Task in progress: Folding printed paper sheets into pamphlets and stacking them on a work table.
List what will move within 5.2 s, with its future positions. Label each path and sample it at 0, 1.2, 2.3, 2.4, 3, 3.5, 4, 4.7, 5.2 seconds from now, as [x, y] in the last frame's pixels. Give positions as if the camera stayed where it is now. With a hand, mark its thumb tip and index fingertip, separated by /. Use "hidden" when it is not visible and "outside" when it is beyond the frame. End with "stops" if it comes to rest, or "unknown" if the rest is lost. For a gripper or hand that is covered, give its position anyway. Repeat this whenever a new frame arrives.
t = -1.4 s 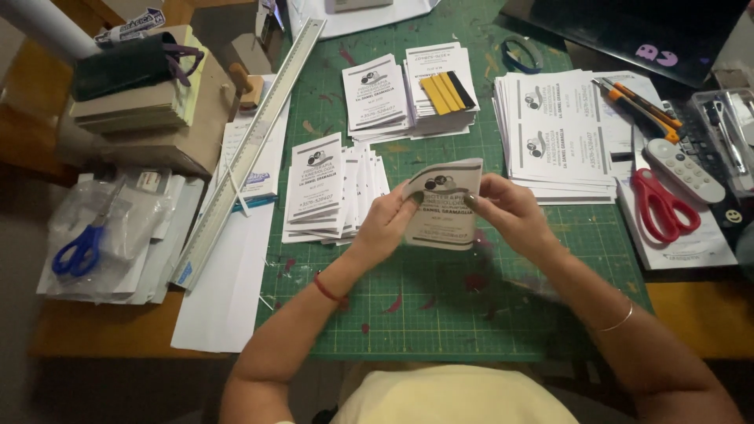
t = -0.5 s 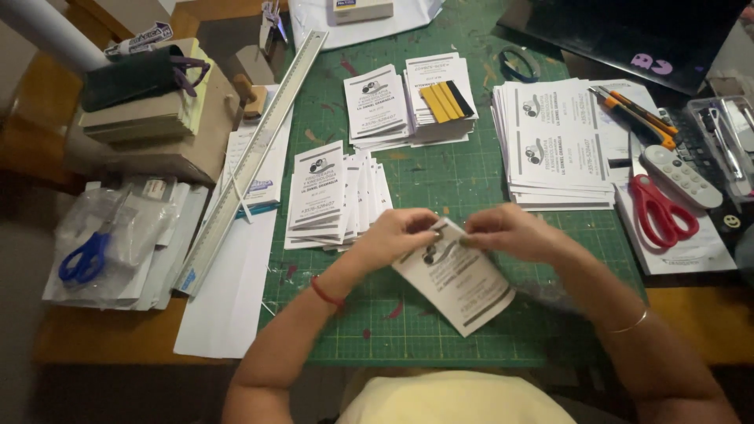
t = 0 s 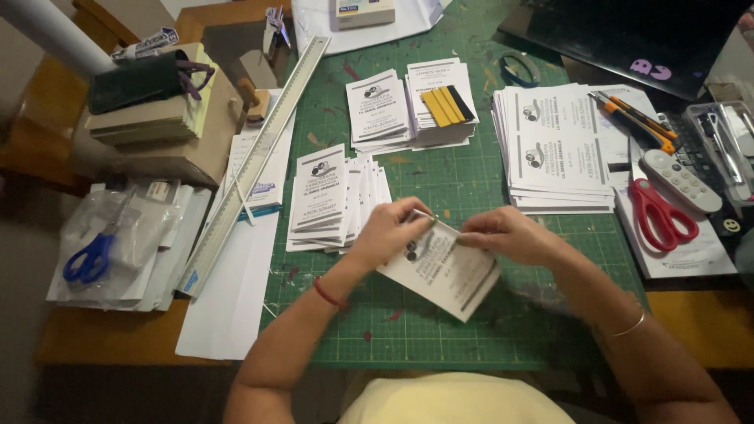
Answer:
printed paper pamphlet sheet: [439, 266] [425, 179] [326, 203] [323, 200] [322, 193] stops
printed paper pamphlet sheet: [560, 137] [560, 137] [560, 137] [560, 137] [558, 136] [560, 133] [555, 136] [542, 115] [486, 174]
left hand: [433, 231]/[436, 224] [393, 179]/[398, 176] [299, 183]/[293, 183] [302, 183]/[291, 183] [304, 168]/[301, 161] [343, 169]/[347, 155] [359, 174]/[364, 162] [378, 183]/[382, 168] [418, 206]/[413, 168]
right hand: [459, 241]/[463, 253] [485, 200]/[483, 216] [533, 174]/[535, 168] [540, 180]/[539, 164] [534, 188]/[540, 151] [548, 176]/[543, 159] [540, 179]/[537, 166] [548, 142]/[556, 139] [550, 147]/[548, 138]

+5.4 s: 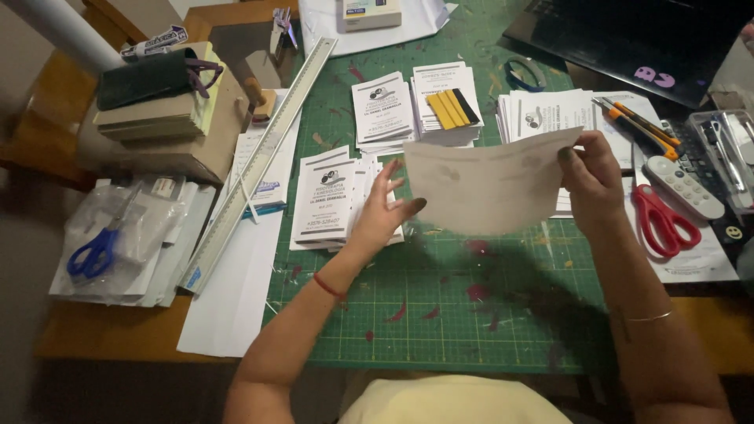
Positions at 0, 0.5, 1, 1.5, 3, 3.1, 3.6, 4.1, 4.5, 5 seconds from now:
printed paper pamphlet sheet: [489, 183] [481, 202] [463, 219] [461, 216] [461, 203] [460, 201] [459, 202] [460, 207] [463, 205] [454, 209]
left hand: [422, 199]/[394, 160] [423, 209]/[430, 203] [430, 209]/[437, 201] [433, 210]/[443, 203] [427, 210]/[437, 202] [430, 212]/[438, 203] [429, 211]/[440, 198] [430, 215]/[441, 201] [434, 217]/[443, 203] [428, 207]/[440, 201]
right hand: [568, 151]/[561, 140] [536, 162]/[533, 156] [482, 216]/[461, 199] [470, 222]/[472, 172] [470, 215]/[481, 190] [463, 217]/[481, 191] [469, 216]/[471, 189] [472, 212]/[475, 186] [461, 209]/[480, 192] [476, 204]/[470, 193]

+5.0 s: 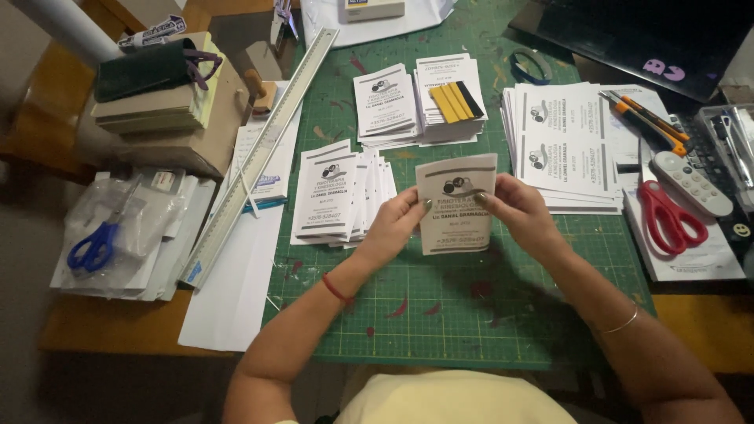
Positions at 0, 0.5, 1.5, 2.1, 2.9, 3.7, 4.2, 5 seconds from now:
printed paper pamphlet sheet: [456, 205] [454, 207] [456, 291] [450, 290] [428, 237] [451, 261] [430, 234] [441, 165]
left hand: [429, 203]/[442, 197] [427, 199]/[438, 198] [445, 241]/[451, 227] [452, 246]/[453, 240] [408, 194]/[415, 195] [433, 214]/[438, 217] [406, 193]/[413, 193] [414, 181]/[421, 189]
right hand: [479, 200]/[472, 188] [484, 194]/[474, 196] [462, 253]/[469, 266] [458, 249]/[463, 262] [468, 228]/[472, 241] [462, 235]/[463, 245] [469, 228]/[463, 233] [500, 189]/[493, 202]

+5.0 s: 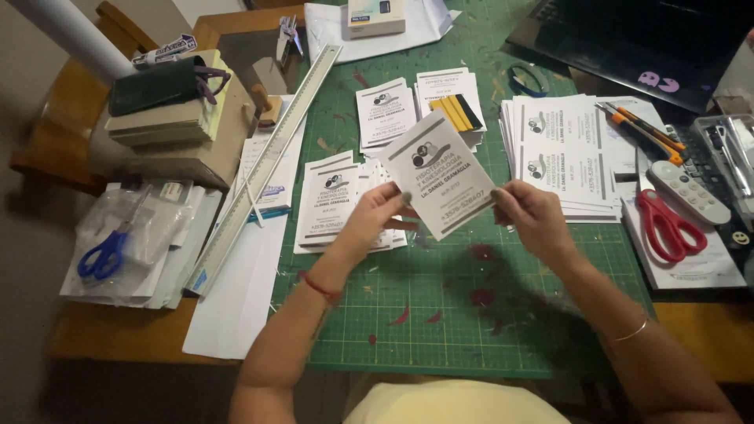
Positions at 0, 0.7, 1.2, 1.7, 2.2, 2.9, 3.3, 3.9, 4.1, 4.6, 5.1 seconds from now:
printed paper pamphlet sheet: [438, 174] [340, 172] [335, 192] stops
printed paper pamphlet sheet: [562, 148] [562, 148] [562, 148] [561, 146] [517, 159] [472, 198] [459, 209] [457, 225] [461, 225] [461, 213] [454, 211]
left hand: [414, 191]/[421, 198] [321, 179]/[320, 171] [312, 198]/[303, 197] [309, 186]/[300, 193] [391, 181]/[367, 138] [422, 201]/[417, 187] [430, 220]/[433, 222] [448, 240]/[453, 234] [447, 244]/[456, 232] [440, 223]/[448, 215] [431, 212]/[437, 209]
right hand: [498, 198]/[492, 211] [516, 195]/[515, 171] [516, 194]/[543, 164] [541, 185]/[544, 165] [556, 159]/[542, 157] [530, 171]/[523, 177] [481, 217]/[481, 198] [471, 226]/[464, 179] [477, 229]/[481, 166] [468, 231]/[461, 214] [472, 222]/[465, 195]

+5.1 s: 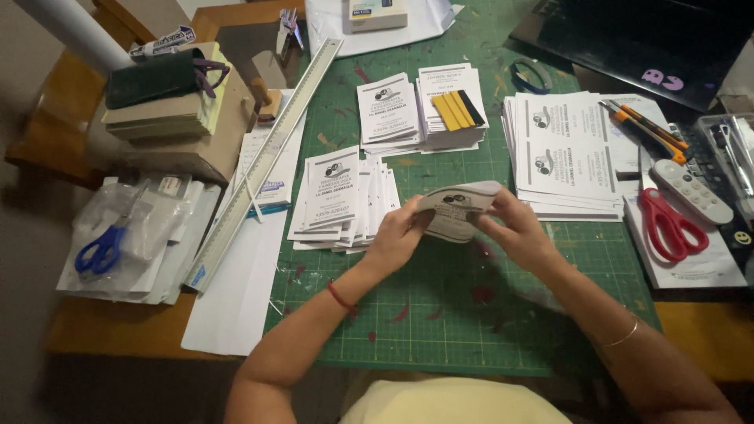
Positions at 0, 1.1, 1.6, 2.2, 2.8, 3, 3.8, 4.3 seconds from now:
printed paper pamphlet sheet: [457, 211] [452, 211] [453, 213] [459, 223] [451, 299] [450, 297] [437, 250] [451, 198]
left hand: [433, 211]/[439, 208] [432, 211]/[445, 209] [436, 208]/[442, 215] [432, 217]/[441, 207] [450, 258]/[454, 250] [451, 258]/[454, 249] [415, 207]/[416, 201] [408, 182]/[423, 186]
right hand: [474, 221]/[468, 194] [480, 211]/[471, 204] [482, 206]/[474, 205] [493, 206]/[485, 212] [460, 262]/[459, 270] [459, 257]/[461, 271] [476, 235]/[472, 248] [493, 202]/[481, 209]

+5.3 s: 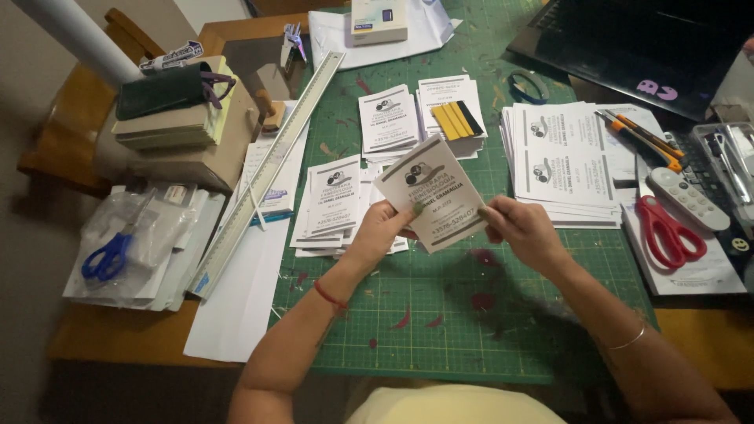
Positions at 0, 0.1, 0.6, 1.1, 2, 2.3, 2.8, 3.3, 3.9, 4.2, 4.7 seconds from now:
printed paper pamphlet sheet: [434, 193] [432, 192] [362, 176] [351, 205] stops
left hand: [424, 205]/[429, 205] [422, 202]/[426, 202] [342, 177]/[340, 165] [339, 203]/[320, 208] [361, 187]/[357, 187] [401, 203]/[394, 204] [421, 222]/[413, 223] [422, 224]/[414, 225] stops
right hand: [486, 214]/[483, 227] [484, 216]/[488, 232] [515, 204]/[523, 182] [515, 203]/[533, 178] [530, 196]/[535, 200] [527, 205]/[532, 197] [528, 212]/[537, 180] [552, 192]/[552, 196] [541, 189]/[540, 186] [532, 200]/[537, 191] [562, 210]/[536, 197]

